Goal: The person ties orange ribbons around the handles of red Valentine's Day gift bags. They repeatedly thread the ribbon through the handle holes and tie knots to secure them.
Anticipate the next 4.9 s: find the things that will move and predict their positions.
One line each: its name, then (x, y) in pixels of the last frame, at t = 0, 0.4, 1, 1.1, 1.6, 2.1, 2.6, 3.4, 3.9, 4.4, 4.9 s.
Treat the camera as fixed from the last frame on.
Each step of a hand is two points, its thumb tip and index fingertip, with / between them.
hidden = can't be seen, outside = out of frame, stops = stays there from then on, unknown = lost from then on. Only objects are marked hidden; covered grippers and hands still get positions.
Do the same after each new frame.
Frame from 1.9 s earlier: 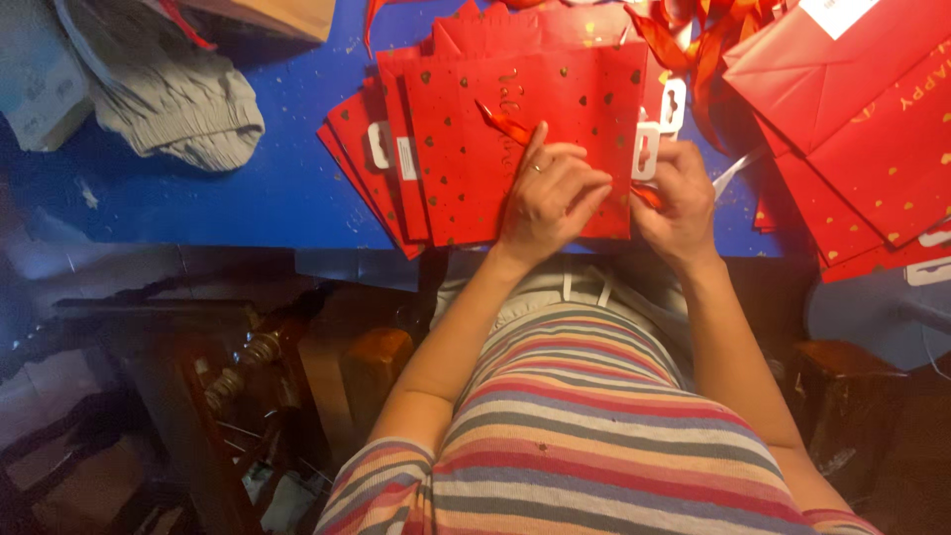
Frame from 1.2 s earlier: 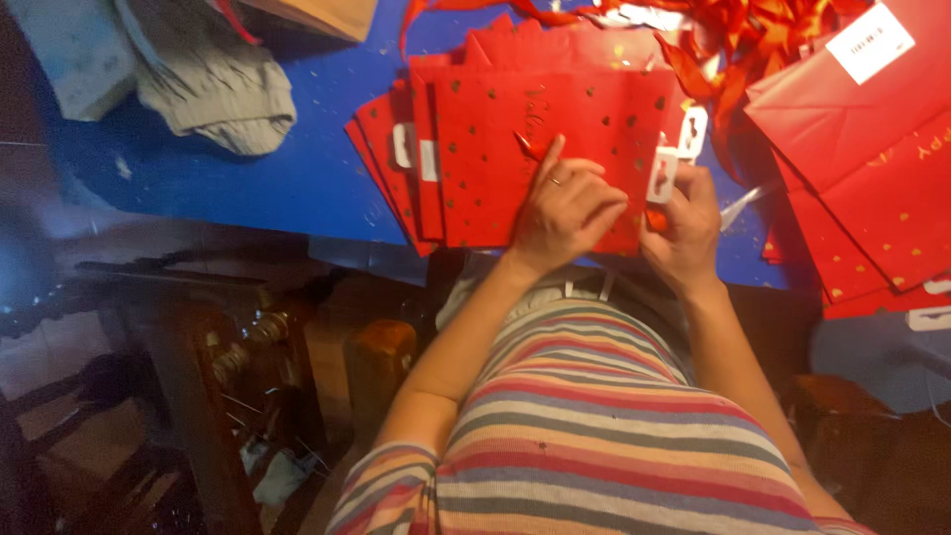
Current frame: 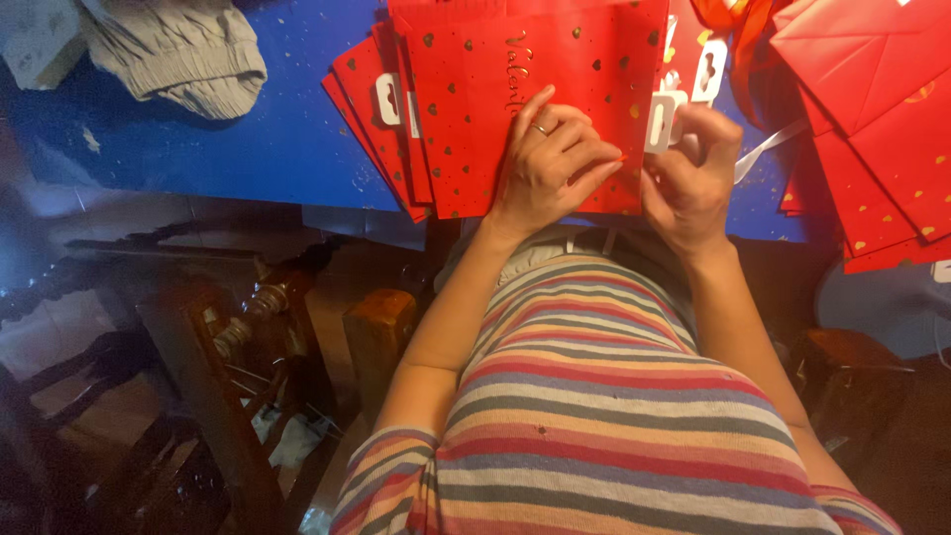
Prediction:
red Valentine's gift bag with gold hearts: (532, 113) (532, 120) (530, 129) (529, 131) (536, 134) (534, 131) (537, 129) (537, 126) (539, 133) (538, 136) (537, 141)
orange-red satin ribbon: (623, 159) (626, 162) (631, 176) (631, 177) (632, 174) hidden hidden hidden hidden hidden hidden
left hand: (617, 163)/(612, 154) (614, 168)/(609, 158) (620, 177)/(610, 169) (620, 179)/(611, 170) (620, 185)/(616, 173) (620, 177)/(622, 163) (628, 173)/(622, 166) (636, 168)/(616, 161) (664, 182)/(614, 165) (656, 194)/(626, 139) (623, 174)/(605, 136)
right hand: (644, 163)/(648, 148) (653, 160)/(662, 143) (647, 174)/(652, 152) (648, 174)/(650, 154) (649, 174)/(651, 159) (652, 167)/(659, 158) (662, 164)/(673, 163) (665, 162)/(671, 157) (670, 169)/(680, 166) (668, 170)/(672, 167) (800, 58)/(805, 61)

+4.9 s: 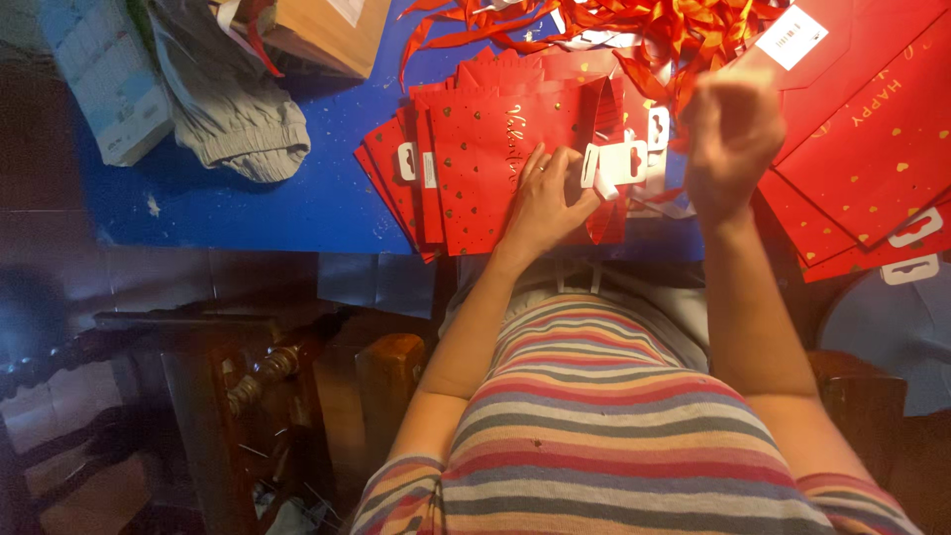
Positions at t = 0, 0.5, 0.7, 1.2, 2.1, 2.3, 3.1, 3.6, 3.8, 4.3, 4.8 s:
red Valentine's gift bag with gold hearts: (526, 169) (526, 165) (531, 156) (578, 114) (549, 167) (549, 170) (553, 173) (554, 174) (552, 174) stops
white ribbon handle: hidden hidden hidden (644, 144) (613, 191) (611, 191) (610, 194) (607, 191) (604, 193) (608, 181) (601, 194)
left hand: (595, 190)/(578, 163) (571, 192)/(557, 184) (573, 205)/(569, 192) (571, 198)/(577, 191) (620, 171)/(611, 169) (614, 177)/(606, 173) (609, 177)/(601, 175) (603, 179)/(598, 178) (601, 185)/(597, 185) (627, 176)/(607, 164) (602, 175)/(598, 173)
right hand: (700, 87)/(704, 89) (657, 137)/(643, 106) (628, 182)/(623, 163) (661, 166)/(665, 171) (657, 170)/(638, 155) (631, 178)/(623, 154) (632, 173)/(634, 187) (635, 176)/(633, 173) (634, 176)/(634, 172) (631, 179)/(633, 173) (629, 172)/(629, 167)

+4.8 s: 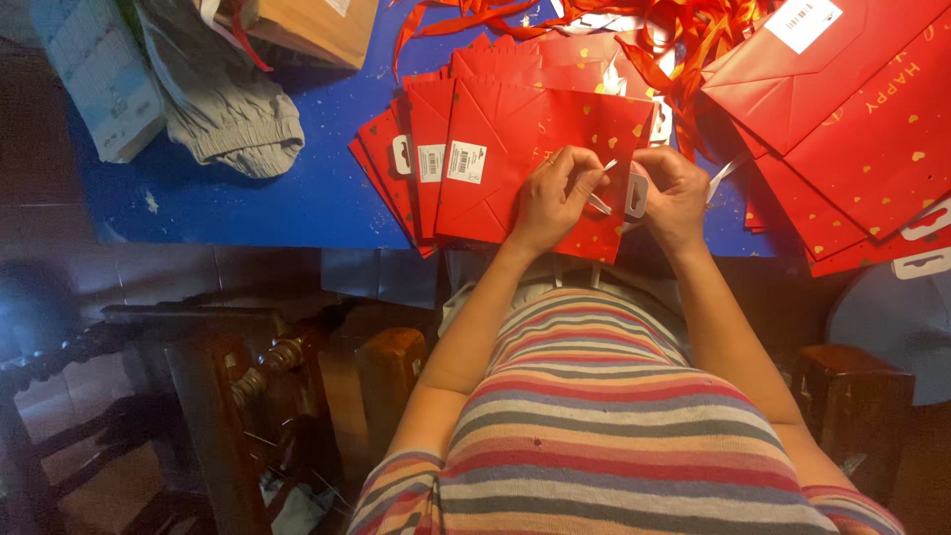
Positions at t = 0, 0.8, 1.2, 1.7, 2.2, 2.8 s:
white ribbon handle: (597, 190) (589, 179) (585, 174) (591, 184) (578, 180) (573, 181)
left hand: (599, 171)/(594, 169) (600, 161)/(592, 158) (592, 157)/(585, 156) (599, 170)/(590, 166) (583, 168)/(580, 165) (571, 165)/(573, 161)
right hand: (628, 166)/(628, 161) (624, 172)/(625, 164) (625, 170)/(625, 166) (650, 173)/(644, 172) (655, 186)/(646, 183) (645, 189)/(637, 188)

